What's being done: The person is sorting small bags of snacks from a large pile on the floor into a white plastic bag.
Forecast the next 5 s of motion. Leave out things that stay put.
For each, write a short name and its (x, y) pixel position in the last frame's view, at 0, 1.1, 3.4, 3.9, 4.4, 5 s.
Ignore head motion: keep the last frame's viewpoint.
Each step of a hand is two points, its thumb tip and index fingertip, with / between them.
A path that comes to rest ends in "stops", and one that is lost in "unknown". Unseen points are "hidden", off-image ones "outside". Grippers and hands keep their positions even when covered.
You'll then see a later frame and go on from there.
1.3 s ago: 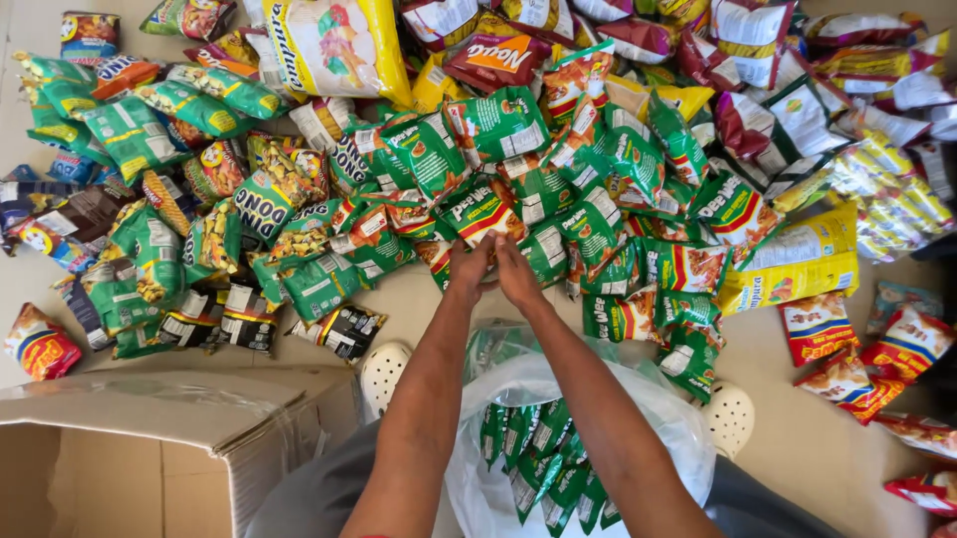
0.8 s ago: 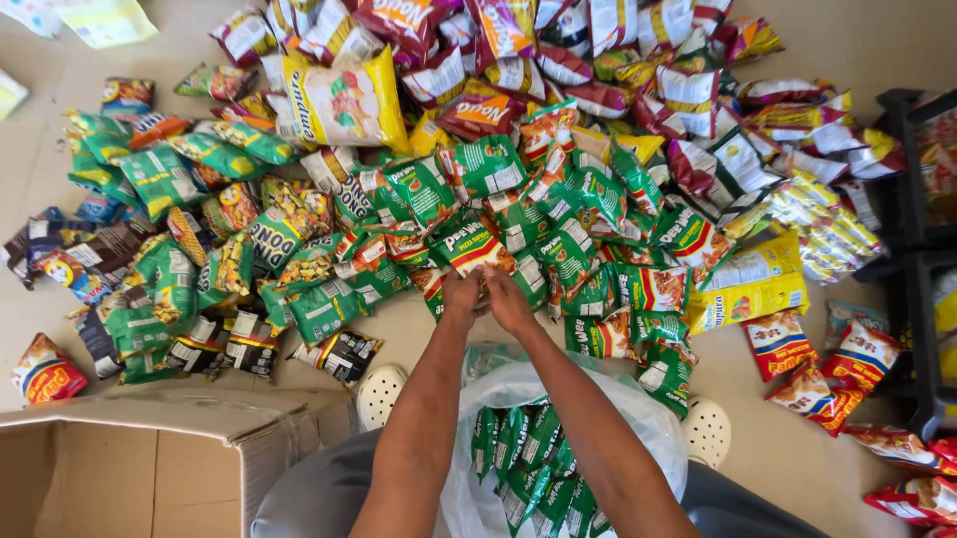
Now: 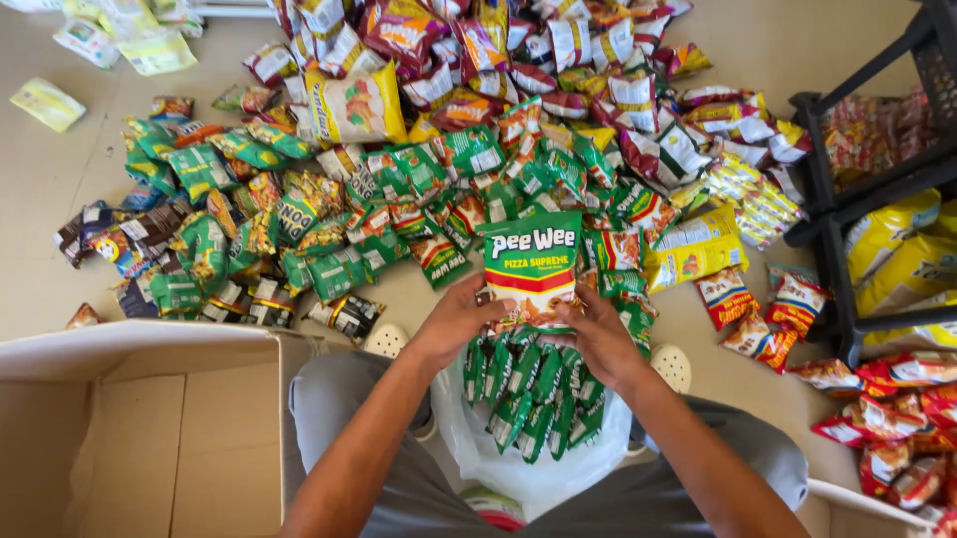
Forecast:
green Pee Wee snack bag: (531, 271) (549, 303) (514, 295) (511, 295) (510, 300) (513, 313)
left hand: (513, 305)/(516, 281) (500, 310)/(501, 309) (511, 308)/(506, 305) (510, 311)/(505, 306) (511, 316)/(504, 307) (515, 333)/(505, 320)
right hand: (561, 304)/(556, 283) (591, 331)/(583, 314) outside outside outside (548, 342)/(568, 342)

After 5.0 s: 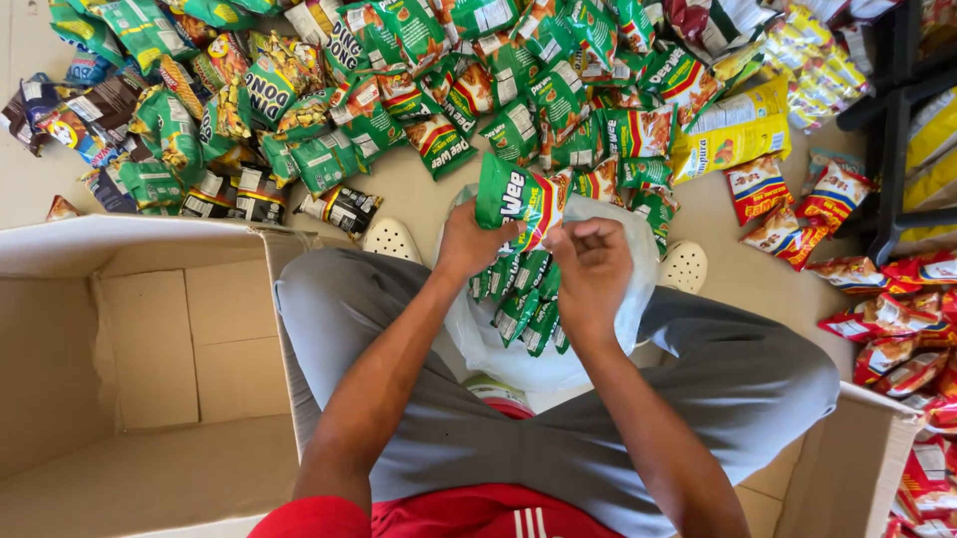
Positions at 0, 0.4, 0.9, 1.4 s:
green Pee Wee snack bag: (519, 203) (517, 260) (488, 320) (502, 288)
left hand: (521, 226)/(511, 211) (514, 276)/(502, 257) (494, 301)/(482, 288) (495, 304)/(487, 300)
right hand: (559, 237)/(581, 237) (543, 279)/(537, 275) (508, 353)/(501, 324) (474, 385)/(487, 354)

